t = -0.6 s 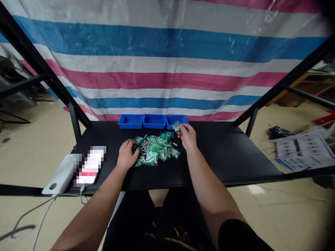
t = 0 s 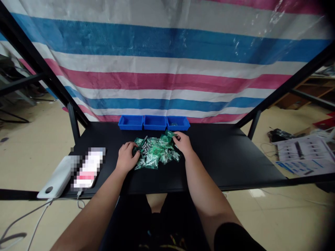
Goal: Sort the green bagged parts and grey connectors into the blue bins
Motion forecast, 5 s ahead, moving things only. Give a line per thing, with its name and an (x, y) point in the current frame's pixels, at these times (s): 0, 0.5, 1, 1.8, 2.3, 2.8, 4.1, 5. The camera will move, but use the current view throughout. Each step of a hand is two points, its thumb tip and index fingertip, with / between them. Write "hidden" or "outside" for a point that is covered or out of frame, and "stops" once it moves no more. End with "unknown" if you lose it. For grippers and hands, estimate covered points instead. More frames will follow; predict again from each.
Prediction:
grey connector: hidden hidden (177, 146) (169, 135) (133, 123) (130, 120) stops
small green parts bag: (171, 135) (178, 124) hidden hidden hidden hidden hidden hidden
small green parts bag: (165, 140) (165, 140) (170, 134) (178, 123) (178, 123) (178, 123) hidden hidden
small green parts bag: hidden hidden hidden (163, 137) (164, 137) (166, 138) (178, 123) (178, 123)
left hand: (138, 150)/(138, 147) (138, 151)/(138, 148) (139, 151)/(138, 148) (139, 151)/(139, 149) (138, 151)/(138, 149) (138, 151)/(138, 148) (139, 149)/(140, 146) (139, 145)/(135, 139)

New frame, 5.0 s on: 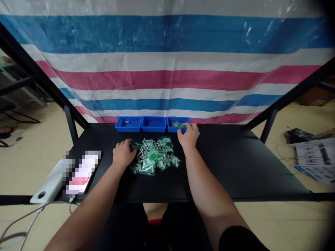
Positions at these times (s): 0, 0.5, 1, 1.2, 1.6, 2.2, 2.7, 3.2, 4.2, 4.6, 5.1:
small green parts bag: (135, 146) (153, 137) (178, 123) (176, 123) (176, 123) hidden hidden hidden hidden hidden hidden
small green parts bag: hidden hidden (151, 143) (151, 143) (158, 141) (176, 124) (176, 124) hidden hidden hidden hidden
small green parts bag: hidden hidden (165, 141) (165, 141) (165, 141) (165, 141) (169, 134) (174, 122) hidden hidden hidden
small green parts bag: hidden hidden hidden hidden hidden (158, 141) (158, 141) (158, 141) (176, 122) (176, 123) hidden
small green parts bag: hidden hidden hidden hidden hidden hidden (170, 146) (170, 146) (170, 146) (169, 144) (176, 123)
left hand: (135, 148)/(132, 141) (152, 141)/(152, 132) (148, 146)/(148, 140) (147, 144)/(148, 141) (151, 140)/(154, 137) (151, 141)/(154, 140) stops
right hand: (181, 130)/(181, 126) (158, 139)/(155, 135) (178, 129)/(178, 126) (172, 131)/(171, 130) (158, 141)/(155, 135) (177, 130)/(179, 130) (171, 134)/(168, 132) (169, 133)/(169, 128) (170, 127)/(169, 126) (172, 142)/(169, 136) (180, 125)/(184, 123)

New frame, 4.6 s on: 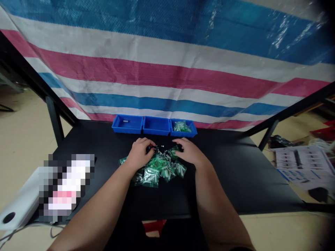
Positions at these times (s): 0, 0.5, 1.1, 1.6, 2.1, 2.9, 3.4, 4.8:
small green parts bag: (174, 151) (183, 128) (179, 127) (179, 127) (181, 128) hidden hidden hidden
small green parts bag: hidden hidden (163, 160) (163, 160) (162, 159) (188, 131) (191, 145) (182, 129)
large green parts bag: (151, 177) (151, 177) (151, 177) (151, 177) (151, 177) (151, 191) stops
left hand: (152, 148)/(155, 147) (153, 148)/(156, 147) (153, 148)/(156, 147) (152, 148)/(155, 146) (151, 148)/(154, 146) (154, 153)/(157, 151) (153, 152)/(157, 151) (143, 155)/(147, 152)
right hand: (176, 148)/(172, 140) (188, 131)/(190, 128) (183, 130)/(183, 128) (179, 131)/(180, 126) (159, 161)/(156, 157) (189, 131)/(187, 129) (189, 149)/(187, 146) (188, 137)/(186, 137)

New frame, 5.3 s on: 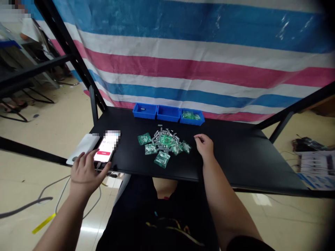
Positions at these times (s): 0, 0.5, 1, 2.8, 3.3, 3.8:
left hand: (108, 163)/(98, 148) (123, 146)/(115, 134) (110, 156)/(100, 143) (105, 167)/(101, 160) (106, 170)/(101, 160) (102, 169)/(100, 160)
right hand: (196, 137)/(194, 137) (195, 139)/(193, 138) (195, 138)/(192, 138) (194, 139)/(191, 139) (192, 139)/(192, 139) (190, 148)/(190, 144)

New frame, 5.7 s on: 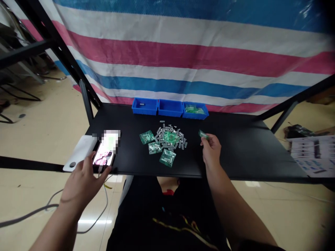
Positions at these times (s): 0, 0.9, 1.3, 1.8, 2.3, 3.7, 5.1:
small green parts bag: (200, 137) (197, 137) (195, 136) (195, 136) (195, 137) (201, 112) hidden
bright green parts bag: (170, 137) (170, 137) (170, 137) (170, 137) (170, 137) (170, 137) (194, 110)
left hand: (108, 166)/(93, 152) (113, 162)/(98, 153) (112, 166)/(104, 159) (112, 165)/(107, 160) (113, 165)/(105, 154) (118, 164)/(102, 156) (146, 135)/(142, 128)

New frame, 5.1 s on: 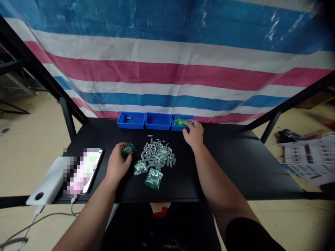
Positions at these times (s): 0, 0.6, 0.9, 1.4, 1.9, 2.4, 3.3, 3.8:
dark green parts bag: (129, 149) (160, 128) (184, 121) (182, 122) (185, 122) (185, 122) hidden hidden
small green parts bag: (162, 153) (162, 153) (162, 153) (162, 153) (162, 153) (165, 152) (186, 122) (184, 121)
left hand: (130, 153)/(127, 145) (156, 130)/(157, 130) (178, 121)/(181, 121) (182, 131)/(182, 128) (143, 147)/(142, 143) (140, 173)/(137, 165) (135, 170)/(137, 166) (136, 170)/(137, 167)
right hand: (186, 128)/(184, 122) (188, 126)/(186, 126) (189, 127)/(187, 126) (184, 126)/(182, 122) (171, 142)/(169, 138) (164, 157)/(164, 154) (191, 124)/(188, 121) (188, 126)/(183, 124)

